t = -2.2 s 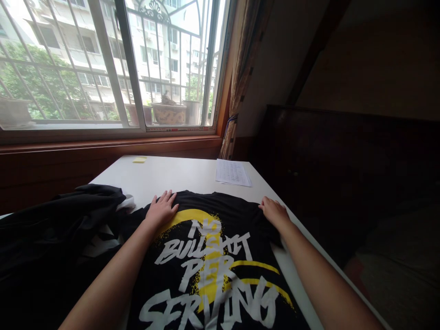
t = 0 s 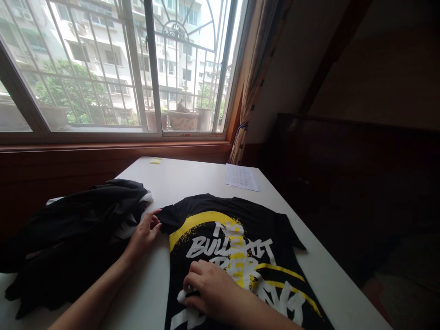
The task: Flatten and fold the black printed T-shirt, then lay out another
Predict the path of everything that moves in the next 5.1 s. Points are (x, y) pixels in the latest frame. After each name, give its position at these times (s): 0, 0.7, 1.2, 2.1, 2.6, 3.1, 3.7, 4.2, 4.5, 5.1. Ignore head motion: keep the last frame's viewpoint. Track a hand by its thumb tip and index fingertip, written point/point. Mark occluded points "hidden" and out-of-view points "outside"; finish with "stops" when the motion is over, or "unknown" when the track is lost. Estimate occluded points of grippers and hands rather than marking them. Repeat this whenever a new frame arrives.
black T-shirt with white and yellow print: (232, 271) (234, 272) (231, 268) (233, 266) (235, 266) (231, 264) (221, 248) (220, 245) stops
left hand: (161, 223)/(161, 211) (161, 221)/(155, 203) (165, 226)/(162, 209) (154, 225)/(160, 219) (149, 218)/(151, 218) (149, 217)/(151, 214) (159, 216)/(154, 215) (164, 231)/(164, 214) (165, 231)/(167, 215) (166, 234)/(171, 216)
right hand: (186, 310)/(186, 292) (193, 277)/(189, 277) (183, 214)/(181, 208) (185, 220)/(185, 209) (192, 215)/(192, 206) (201, 199)/(201, 193) (206, 194)/(202, 193) (187, 208)/(182, 207) (184, 213)/(180, 212) (184, 213)/(180, 212)

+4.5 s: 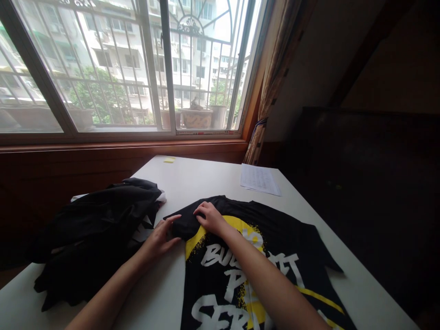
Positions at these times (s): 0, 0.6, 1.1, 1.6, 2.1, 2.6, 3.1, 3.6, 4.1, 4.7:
left hand: (179, 236)/(180, 218) (180, 239)/(185, 220) (173, 226)/(174, 209) (180, 242)/(179, 214) (167, 230)/(180, 215) (174, 228)/(175, 217) (172, 232)/(175, 214) (182, 239)/(190, 228) (182, 242)/(179, 241) (193, 247)/(195, 229)
right hand: (198, 217)/(194, 215) (198, 217)/(194, 215) (192, 226)/(191, 216) (192, 226)/(191, 215) (193, 227)/(192, 216) (190, 225)/(189, 220) (180, 209)/(183, 208) (183, 205)/(184, 205) (193, 217)/(193, 214) (203, 222)/(201, 210)

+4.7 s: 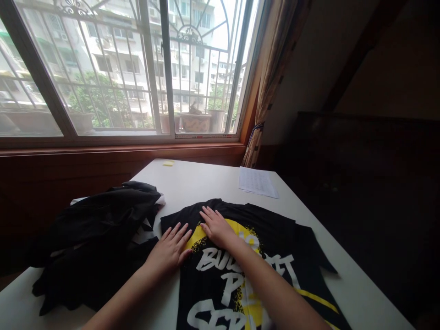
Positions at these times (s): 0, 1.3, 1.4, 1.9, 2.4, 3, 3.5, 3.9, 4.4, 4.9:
black T-shirt with white and yellow print: (246, 282) (246, 282) (246, 282) (242, 282) (235, 278) stops
left hand: (192, 250)/(194, 231) (188, 205)/(185, 198) (188, 205)/(185, 199) (190, 203)/(183, 205) (189, 198)/(189, 197) (220, 210)/(213, 198) unknown

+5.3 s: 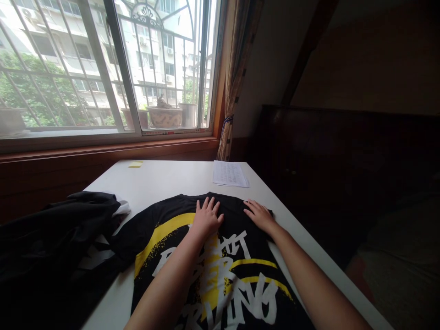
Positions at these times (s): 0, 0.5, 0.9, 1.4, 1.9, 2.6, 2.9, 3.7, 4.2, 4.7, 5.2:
right hand: (246, 210)/(244, 203) (268, 229)/(269, 216) (273, 230)/(269, 221) (263, 218)/(254, 210) (242, 209)/(243, 202) (245, 208)/(248, 201) (248, 209)/(249, 202) (212, 203)/(215, 195) (214, 202)/(218, 194) (220, 204)/(221, 195) (219, 255)/(218, 234)

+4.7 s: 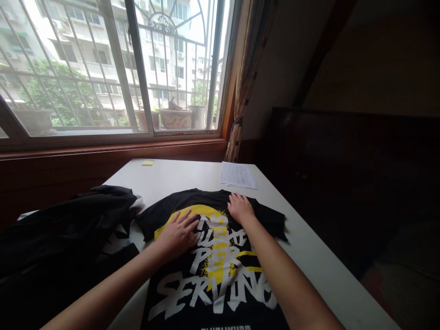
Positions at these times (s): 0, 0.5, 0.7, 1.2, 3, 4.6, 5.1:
black T-shirt with white and yellow print: (217, 257) (217, 257) (217, 257) (217, 257) (217, 266) (218, 258) (216, 260)
left hand: (195, 235)/(200, 222) (204, 271)/(209, 245) (197, 284)/(205, 255) outside outside unknown
right hand: (228, 203)/(229, 195) (227, 251)/(226, 231) (244, 258)/(241, 236) (249, 262)/(246, 239) outside outside outside

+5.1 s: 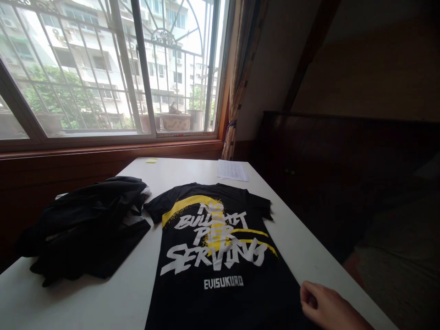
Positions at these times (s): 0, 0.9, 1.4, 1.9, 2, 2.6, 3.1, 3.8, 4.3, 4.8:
right hand: (303, 306)/(303, 309) (258, 295)/(251, 265) (239, 259)/(238, 237) (224, 206)/(229, 199) (226, 204)/(231, 197) (209, 197)/(211, 190) (215, 191)/(219, 186) stops

